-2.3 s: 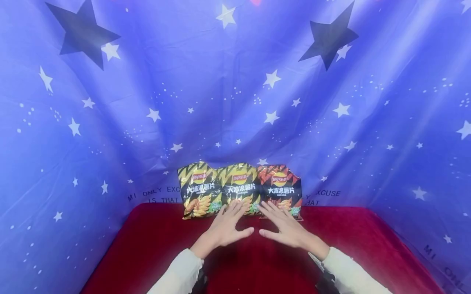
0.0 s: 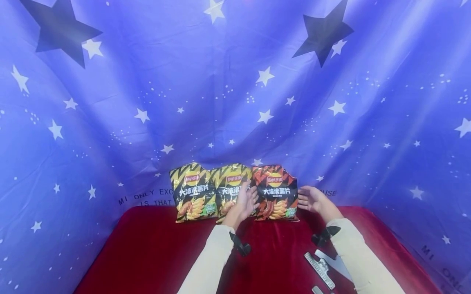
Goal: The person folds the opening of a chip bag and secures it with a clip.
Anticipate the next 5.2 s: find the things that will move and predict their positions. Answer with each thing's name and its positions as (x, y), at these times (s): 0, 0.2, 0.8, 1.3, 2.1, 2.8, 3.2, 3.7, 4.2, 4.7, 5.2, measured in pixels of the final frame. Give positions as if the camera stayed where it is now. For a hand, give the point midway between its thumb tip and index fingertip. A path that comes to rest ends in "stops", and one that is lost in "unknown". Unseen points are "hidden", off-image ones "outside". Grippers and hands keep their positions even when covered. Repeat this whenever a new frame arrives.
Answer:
red and black chip bag: (275, 193) (275, 193) (281, 191) (282, 186) (265, 203) (253, 221) (247, 228) (247, 231) (245, 234) (244, 237) (245, 238)
left hand: (260, 185) (260, 185) (266, 183) (265, 178) (251, 194) (238, 210) (230, 221) (229, 218) (228, 215) (228, 207) (248, 204)
right hand: (306, 191) (305, 192) (311, 190) (313, 183) (295, 200) (283, 218) (278, 224) (276, 226) stops

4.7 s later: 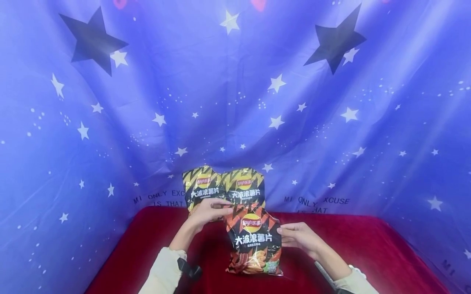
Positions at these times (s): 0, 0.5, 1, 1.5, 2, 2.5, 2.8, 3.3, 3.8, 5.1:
left hand: (238, 210) (258, 207) (261, 207) (261, 207) (260, 208) (257, 208) (255, 211) (256, 214) stops
right hand: (282, 233) (282, 231) (282, 229) (282, 228) (281, 227) (282, 228) (281, 227) (281, 227) (282, 228) (277, 224)

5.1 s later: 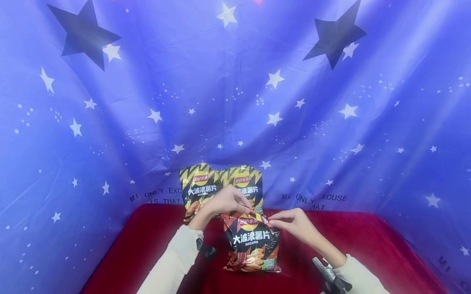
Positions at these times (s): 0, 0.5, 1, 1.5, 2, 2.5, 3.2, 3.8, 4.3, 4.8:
right hand: (275, 222) (273, 226) (273, 224) (274, 224) (274, 224) (276, 226) (278, 225) (279, 226) (289, 218) (318, 232)

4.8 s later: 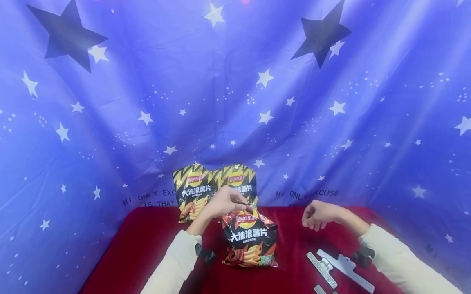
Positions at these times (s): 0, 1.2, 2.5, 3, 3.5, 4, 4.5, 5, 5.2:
metal bag clip: (322, 269) (322, 269) (321, 271) (319, 272) (312, 258) (296, 225) (284, 204) (269, 200) (265, 203)
right hand: (311, 227) (332, 258) (330, 266) (328, 267) (320, 252) (306, 220) (296, 200) (281, 195) (277, 198)

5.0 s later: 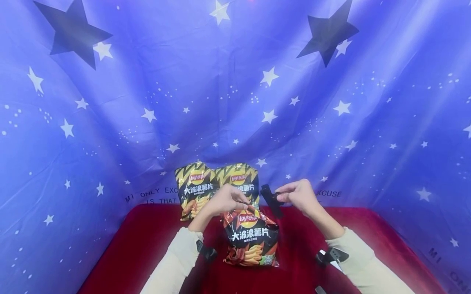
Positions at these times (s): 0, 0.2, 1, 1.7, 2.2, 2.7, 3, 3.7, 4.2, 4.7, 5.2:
red and black chip bag: (251, 235) (251, 235) (252, 235) (251, 235) (252, 235) (252, 235) (252, 235) (251, 233) (252, 232) (266, 208) (286, 186)
metal bag clip: (272, 201) (268, 203) (263, 209) (261, 213) (262, 214) (262, 214) (263, 215) (263, 212) (265, 211) (279, 187) (300, 167)
left hand: (254, 207) (254, 207) (254, 207) (255, 205) (255, 207) (260, 206) (260, 205) (239, 195) (235, 226) (250, 199) (271, 181)
right hand: (284, 196) (279, 198) (273, 203) (270, 209) (268, 210) (268, 209) (271, 209) (276, 229) (278, 227) (294, 204) (312, 182)

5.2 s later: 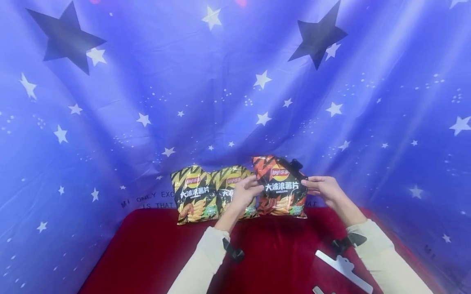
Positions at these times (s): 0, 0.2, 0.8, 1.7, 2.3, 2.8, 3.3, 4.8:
metal bag clip: (294, 167) (297, 172) (297, 178) stops
left hand: (266, 182) (272, 185) (275, 193) (277, 195) (270, 186) (232, 171) (221, 184) (225, 185)
right hand: (307, 183) (310, 186) (310, 192) (310, 192) (312, 188) (280, 171) (264, 180) (266, 181)

